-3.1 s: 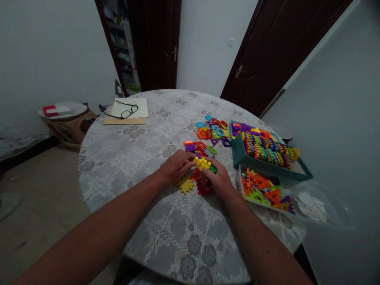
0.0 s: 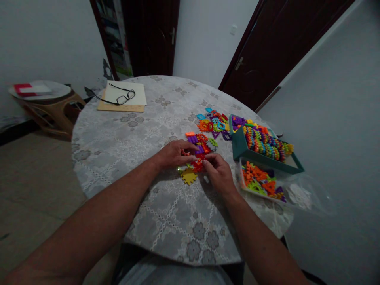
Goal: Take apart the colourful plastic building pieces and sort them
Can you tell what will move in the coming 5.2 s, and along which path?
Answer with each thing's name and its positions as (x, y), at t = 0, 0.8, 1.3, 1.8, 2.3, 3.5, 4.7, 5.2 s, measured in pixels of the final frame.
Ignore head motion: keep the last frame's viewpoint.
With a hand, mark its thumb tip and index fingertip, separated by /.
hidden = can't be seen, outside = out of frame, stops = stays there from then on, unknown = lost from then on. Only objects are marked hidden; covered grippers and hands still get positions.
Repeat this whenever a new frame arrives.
red square window piece: (200, 163) (183, 144) (184, 149) (182, 139) (188, 147) (179, 136) (191, 156) (194, 154)
yellow square piece: (189, 176) (204, 154) (187, 142) (182, 131) (189, 138) (179, 128) (193, 150) (197, 149)
lime green square frame: (182, 169) (182, 169) (182, 169) (182, 169) (182, 169) (182, 164) (195, 147) (198, 147)
left hand: (196, 159)/(199, 153) (187, 145)/(188, 143) (184, 143)/(187, 135) (182, 134)/(183, 132) (188, 141)/(187, 144) (178, 130)/(179, 131) (191, 150)/(191, 153) (195, 150)/(198, 150)
right hand: (202, 161)/(203, 159) (207, 153)/(205, 155) (192, 147)/(189, 150) (179, 164)/(180, 162) (198, 149)/(194, 151) (179, 170)/(183, 163) (202, 149)/(197, 151) (195, 153)/(196, 151)

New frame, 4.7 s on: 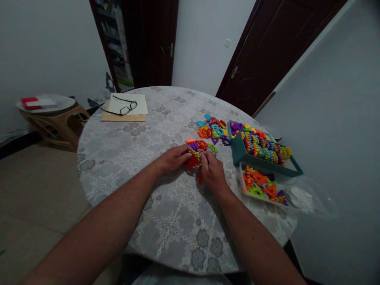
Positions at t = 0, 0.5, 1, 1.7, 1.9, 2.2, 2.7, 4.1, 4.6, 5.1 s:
red square window piece: (192, 162) (195, 161) (280, 145) (285, 158) (289, 158) hidden hidden hidden hidden hidden
yellow square piece: (194, 157) (198, 156) (284, 140) (285, 151) (289, 151) hidden hidden hidden hidden hidden
lime green square frame: (196, 154) (198, 154) (286, 138) hidden hidden hidden hidden hidden hidden hidden
orange triangle piece: (201, 178) (201, 178) (201, 178) (201, 178) (201, 178) (201, 178) (202, 175) (199, 168) (261, 164) hidden
orange square frame: (188, 156) (188, 156) (188, 156) (188, 156) (188, 156) (188, 156) (188, 156) (193, 170) (192, 161) (193, 159)
left hand: (192, 156)/(193, 159) (196, 157)/(199, 156) (190, 148)/(189, 149) (191, 151)/(189, 152) (190, 150)/(189, 150) (180, 147)/(181, 145) (184, 165)/(186, 154) (196, 169)/(202, 159) (193, 160)/(196, 153) (196, 159)/(197, 154)
right hand: (203, 155)/(198, 157) (196, 160)/(197, 157) (282, 144)/(285, 142) (285, 158)/(291, 155) (293, 155)/(293, 156) (280, 152)/(274, 152) (202, 182)/(206, 177) (203, 173)/(202, 165) (266, 165)/(265, 162) (216, 168)/(213, 160)

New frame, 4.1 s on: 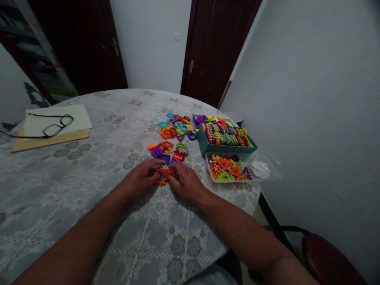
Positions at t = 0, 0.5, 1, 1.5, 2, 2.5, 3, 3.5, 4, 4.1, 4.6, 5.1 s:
orange triangle piece: (167, 173) (221, 152) hidden hidden hidden hidden hidden hidden hidden hidden hidden hidden
orange square frame: (160, 177) (158, 168) (158, 166) (159, 169) (151, 163) (148, 161) (151, 165) (149, 167) stops
grey triangle piece: (145, 171) (145, 171) (145, 171) (171, 176) (195, 167) (216, 161) stops
purple ribbed piece: (173, 160) (173, 160) (173, 160) (173, 160) (173, 160) (172, 166) (176, 172) (174, 168) hidden hidden hidden hidden
purple ribbed piece: (157, 152) (157, 152) (157, 152) (157, 152) (157, 152) (157, 152) (157, 152) (157, 152) (152, 154) (149, 155) stops
left hand: (162, 176)/(167, 163) (156, 167)/(160, 159) (159, 166)/(160, 159) (162, 167)/(163, 161) (152, 157)/(152, 157) (149, 157)/(148, 154) (151, 160)/(152, 157) (147, 163)/(150, 161) (141, 160)/(146, 159) (141, 160)/(146, 159) stops
right hand: (171, 178)/(168, 169) (227, 151)/(225, 149) (180, 169)/(176, 162) (177, 178)/(172, 176) (225, 150)/(223, 152) (178, 171)/(172, 162) (177, 175)/(174, 166) (177, 171)/(174, 167) (153, 159)/(156, 153) (153, 161)/(155, 155) (153, 161)/(153, 154) (182, 156)/(181, 152)

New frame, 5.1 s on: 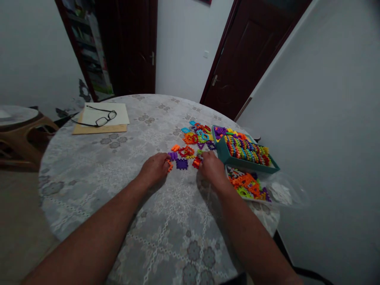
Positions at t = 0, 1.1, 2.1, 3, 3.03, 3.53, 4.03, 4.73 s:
orange square frame: (169, 165) (172, 167) (169, 164) (166, 162) (167, 163) (167, 162) stops
red and orange ribbed piece: (197, 163) (190, 168) (199, 163) hidden hidden hidden hidden hidden
right hand: (203, 163)/(201, 159) (191, 174)/(189, 168) (196, 164)/(198, 165) (176, 152)/(173, 152) (175, 152)/(173, 151) (172, 160)/(172, 156) (172, 160)/(172, 155) unknown

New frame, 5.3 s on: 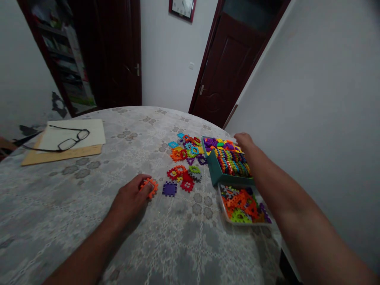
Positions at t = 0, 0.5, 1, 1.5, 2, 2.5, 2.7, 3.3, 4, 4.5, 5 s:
orange square frame: (150, 188) (157, 185) (164, 186) (164, 190) (168, 188) (165, 188) (166, 191) (166, 191) (166, 191) (165, 192) hidden
purple square piece: (170, 189) (172, 188) (167, 197) (166, 192) stops
grey toothed square frame: (195, 175) (195, 175) (195, 175) (195, 175) (195, 175) (193, 177) (192, 178) (189, 179) (169, 185) (165, 188) (166, 189)
lime green square frame: (194, 170) (194, 170) (194, 170) (194, 170) (194, 170) (194, 170) (194, 170) (194, 170) (194, 170) (190, 177) (192, 171)
left hand: (152, 182)/(154, 180) (154, 185)/(159, 180) (158, 190)/(161, 189) (164, 195)/(168, 194) (166, 198)/(172, 185) (162, 199)/(168, 182) (162, 201)/(169, 191) (162, 201)/(172, 190) (161, 200)/(169, 179) (161, 199)/(169, 178) (163, 200)/(172, 186)

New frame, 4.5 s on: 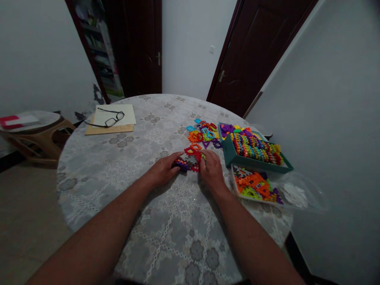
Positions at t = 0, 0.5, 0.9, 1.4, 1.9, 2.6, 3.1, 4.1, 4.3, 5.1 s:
purple square piece: (182, 167) (181, 167) (183, 166) (181, 165) (212, 151) (246, 150) (246, 155) hidden hidden hidden
grey toothed square frame: (181, 161) (182, 162) (184, 163) (182, 161) (213, 147) hidden hidden hidden hidden hidden
lime green square frame: (203, 156) (205, 151) (187, 161) (183, 158) (214, 145) hidden hidden hidden hidden hidden
left hand: (178, 169)/(185, 153) (179, 170)/(187, 160) (180, 169)/(183, 166) (179, 166)/(185, 153) (184, 167)/(188, 154) (183, 168)/(187, 157) (183, 169)/(188, 158) (182, 168)/(187, 161) (182, 169)/(188, 162) (180, 169)/(186, 157)
right hand: (202, 160)/(198, 153) (206, 159)/(203, 156) (192, 165)/(187, 164) (181, 169)/(180, 157) (213, 157)/(211, 149) (247, 154)/(242, 148) (244, 155)/(240, 146) (231, 161)/(229, 151) (212, 164)/(208, 157) (189, 170)/(190, 164)

